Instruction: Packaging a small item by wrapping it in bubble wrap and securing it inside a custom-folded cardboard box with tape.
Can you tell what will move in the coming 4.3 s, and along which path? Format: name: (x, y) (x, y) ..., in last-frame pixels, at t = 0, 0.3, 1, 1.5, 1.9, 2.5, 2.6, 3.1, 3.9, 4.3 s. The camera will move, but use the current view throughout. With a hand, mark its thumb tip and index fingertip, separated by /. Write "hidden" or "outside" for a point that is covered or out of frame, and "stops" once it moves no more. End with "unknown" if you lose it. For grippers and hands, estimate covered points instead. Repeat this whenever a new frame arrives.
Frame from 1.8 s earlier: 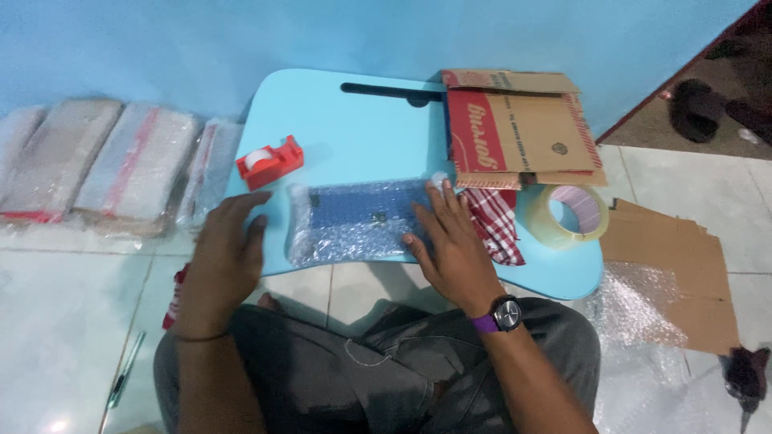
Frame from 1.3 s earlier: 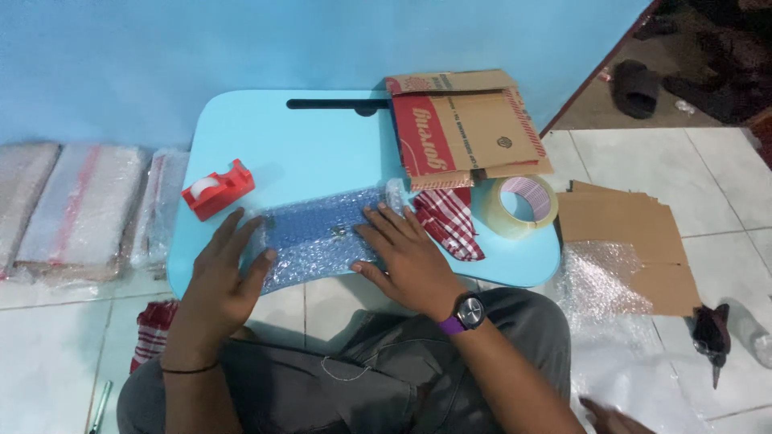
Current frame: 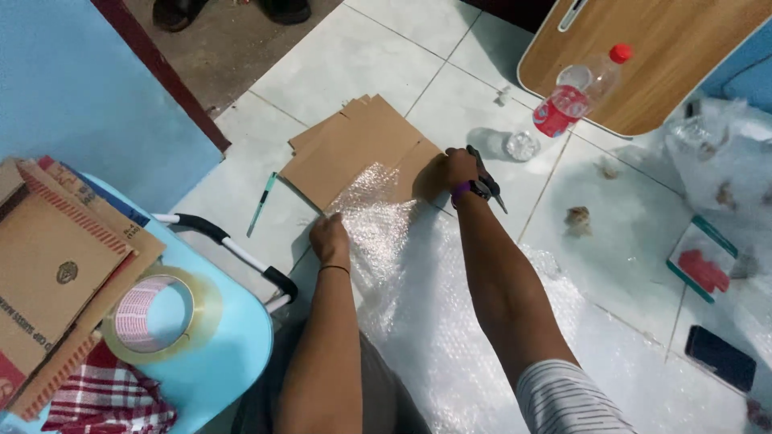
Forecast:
plain cardboard sheet with blue tape strip: (362, 157) (356, 153) (369, 136) (384, 112) (392, 179) (344, 247) (294, 297) outside outside outside
left hand: (338, 213)/(334, 217) (326, 214)/(331, 213) (342, 209)/(333, 202) (283, 181)/(307, 179) (322, 179)/(329, 176) (261, 389)/(258, 386) outside outside outside outside
right hand: (445, 158)/(446, 155) (441, 157)/(446, 149) (439, 131)/(440, 133) (457, 112)/(452, 123) (469, 176)/(467, 178) (451, 284)/(443, 235) (410, 304)/(392, 250) outside outside outside

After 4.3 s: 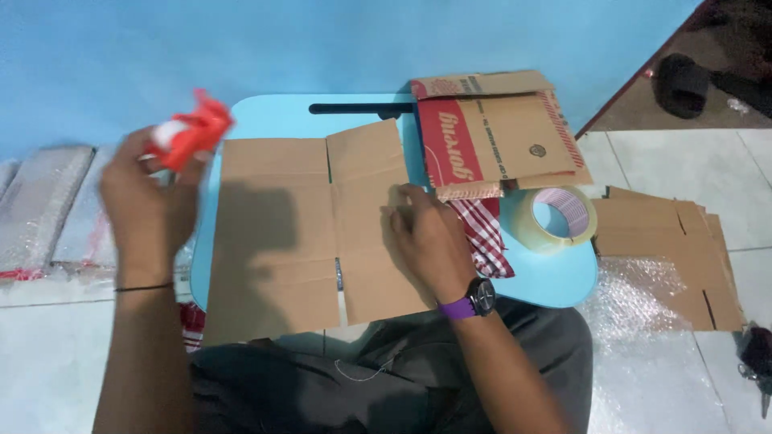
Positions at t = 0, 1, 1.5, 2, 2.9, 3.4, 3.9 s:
red tape dispenser: (189, 133) (390, 173) stops
red-printed cardboard stack: (495, 133) (497, 133) (518, 50) (491, 32) (498, 33) (494, 34) (497, 41)
left hand: (199, 158)/(177, 130) (388, 190)/(389, 162) (385, 193)/(398, 172) (416, 93)/(396, 63) (420, 31)/(432, 7) (419, 3)/outside (430, 15)/outside
right hand: (401, 215)/(401, 189) (583, 149)/(588, 134) (664, 23)/(624, 31) (553, 17)/(570, 18) (579, 4)/outside unknown

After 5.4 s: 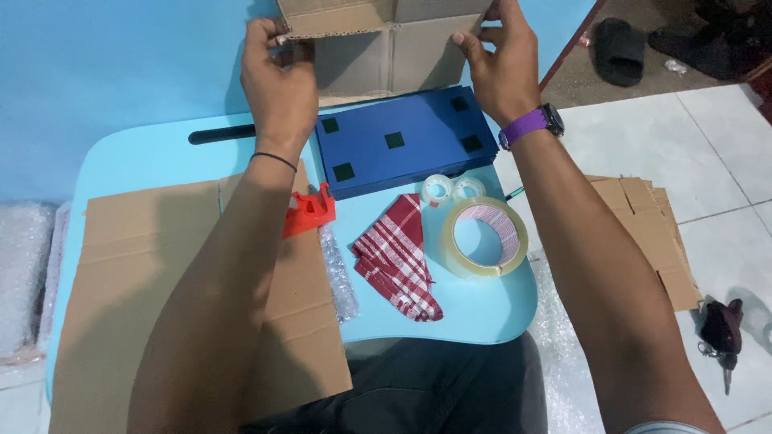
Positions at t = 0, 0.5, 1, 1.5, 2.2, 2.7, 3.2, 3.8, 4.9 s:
bubble-wrapped blue item: (339, 277) (339, 277) (339, 277) (339, 277) (339, 277) (339, 277) (339, 277) (339, 277) (263, 359)
plain cardboard sheet with blue tape strip: (205, 301) (205, 301) (205, 301) (205, 301) (202, 313) (213, 290) (192, 302) (184, 309) (150, 302)
red-printed cardboard stack: (386, 46) (387, 48) (387, 49) (392, 51) (397, 57) stops
left hand: (311, 42)/(295, 32) (313, 67)/(300, 38) (311, 57)/(307, 50) (326, 67)/(293, 59) (205, 393)/(179, 343) (203, 353)/(187, 311) outside/(171, 343) outside/(56, 386) outside/(27, 392)
right hand: (458, 31)/(472, 3) (448, 41)/(470, 15) (458, 32)/(476, 25) (468, 62)/(478, 73) (445, 364)/(493, 278) (446, 360)/(499, 276) (429, 383)/(489, 329) (348, 310)/(345, 314) (300, 367)/(307, 321)

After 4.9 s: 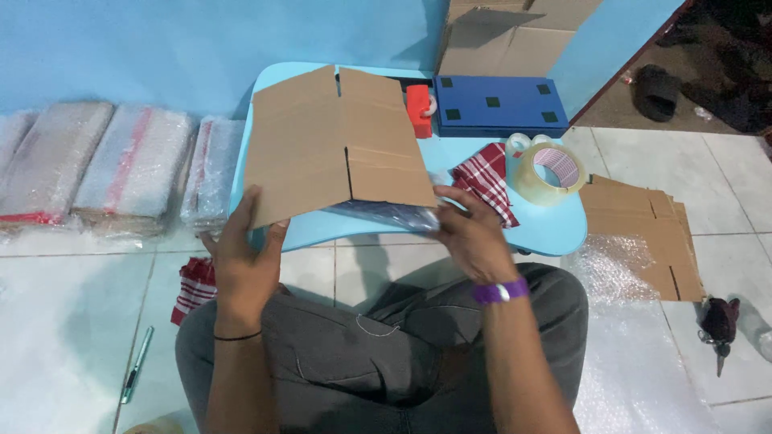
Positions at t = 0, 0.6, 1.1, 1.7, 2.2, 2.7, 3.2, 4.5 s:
bubble-wrapped blue item: (392, 215) (486, 226) (352, 183) (336, 175) (342, 183) (344, 173) stops
plain cardboard sheet with blue tape strip: (338, 151) (339, 169) (349, 188) (342, 186) (347, 192) stops
red tape dispenser: (419, 111) (419, 111) (419, 111) (419, 111) (419, 111) (419, 111) (420, 106) (547, 223)
left hand: (279, 219)/(252, 190) (286, 259)/(292, 228) (268, 277)/(288, 248) (281, 235)/(276, 195) (273, 240)/(273, 205) (253, 229)/(259, 194) (250, 233)/(260, 199) (236, 262)/(279, 205)
right hand: (429, 212)/(432, 190) (579, 244)/(576, 216) (428, 180)/(420, 158) (387, 215)/(396, 161) (422, 213)/(414, 184) (438, 171)/(437, 145) (423, 134)/(432, 113) (459, 268)/(469, 222)

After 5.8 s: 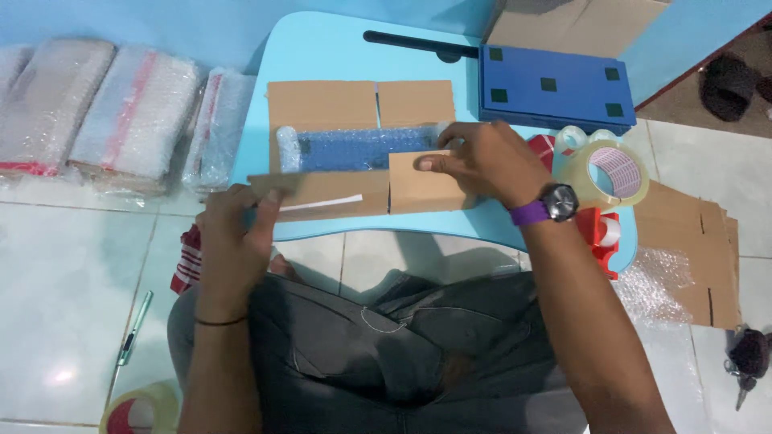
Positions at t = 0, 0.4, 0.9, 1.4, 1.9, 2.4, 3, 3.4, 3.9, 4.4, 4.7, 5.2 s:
bubble-wrapped blue item: (358, 149) (358, 149) (358, 149) (358, 149) (358, 149) (413, 127) (388, 135) hidden hidden hidden hidden hidden
plain cardboard sheet with blue tape strip: (365, 163) (363, 156) (368, 157) (369, 159) (365, 161) (367, 159) (363, 179) (370, 186) (383, 192) (399, 184) stops
left hand: (278, 191)/(262, 220) (284, 173)/(264, 170) (295, 123)/(268, 88) (321, 107)/(318, 100) (340, 169)/(337, 141) (344, 164)/(338, 146) (343, 90)/(324, 68) (402, 159)/(410, 144) (396, 181)/(390, 153) (385, 180)/(388, 147) (392, 176)/(387, 149) (394, 179)/(392, 151)
right hand: (421, 167)/(440, 153) (411, 169)/(405, 138) (356, 213)/(341, 173) (358, 214)/(344, 175) (359, 217)/(352, 180) (359, 194)/(367, 142) (371, 235)/(356, 170) (377, 230)/(384, 189) (413, 214)/(411, 182) (414, 192)/(421, 149) (416, 187)/(417, 147) (402, 192)/(413, 151)

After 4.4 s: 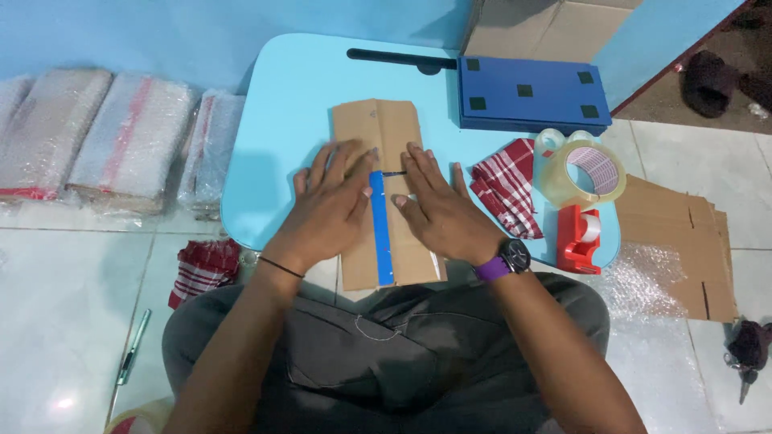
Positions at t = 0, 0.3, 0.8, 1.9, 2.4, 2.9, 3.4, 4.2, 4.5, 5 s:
left hand: (369, 189)/(372, 158) (375, 185)/(371, 160) (378, 188)/(377, 161) (385, 190)/(377, 164) (390, 183)/(393, 161) (390, 182)/(395, 154) (371, 194)/(354, 162) (362, 173)/(361, 155) (361, 174)/(358, 158) (365, 178)/(355, 163)
right hand: (398, 199)/(404, 158) (399, 194)/(400, 156) (386, 200)/(396, 161) (394, 209)/(391, 154) (391, 204)/(396, 146) (403, 246)/(440, 176) (407, 261)/(423, 175) (391, 243)/(396, 168) stops

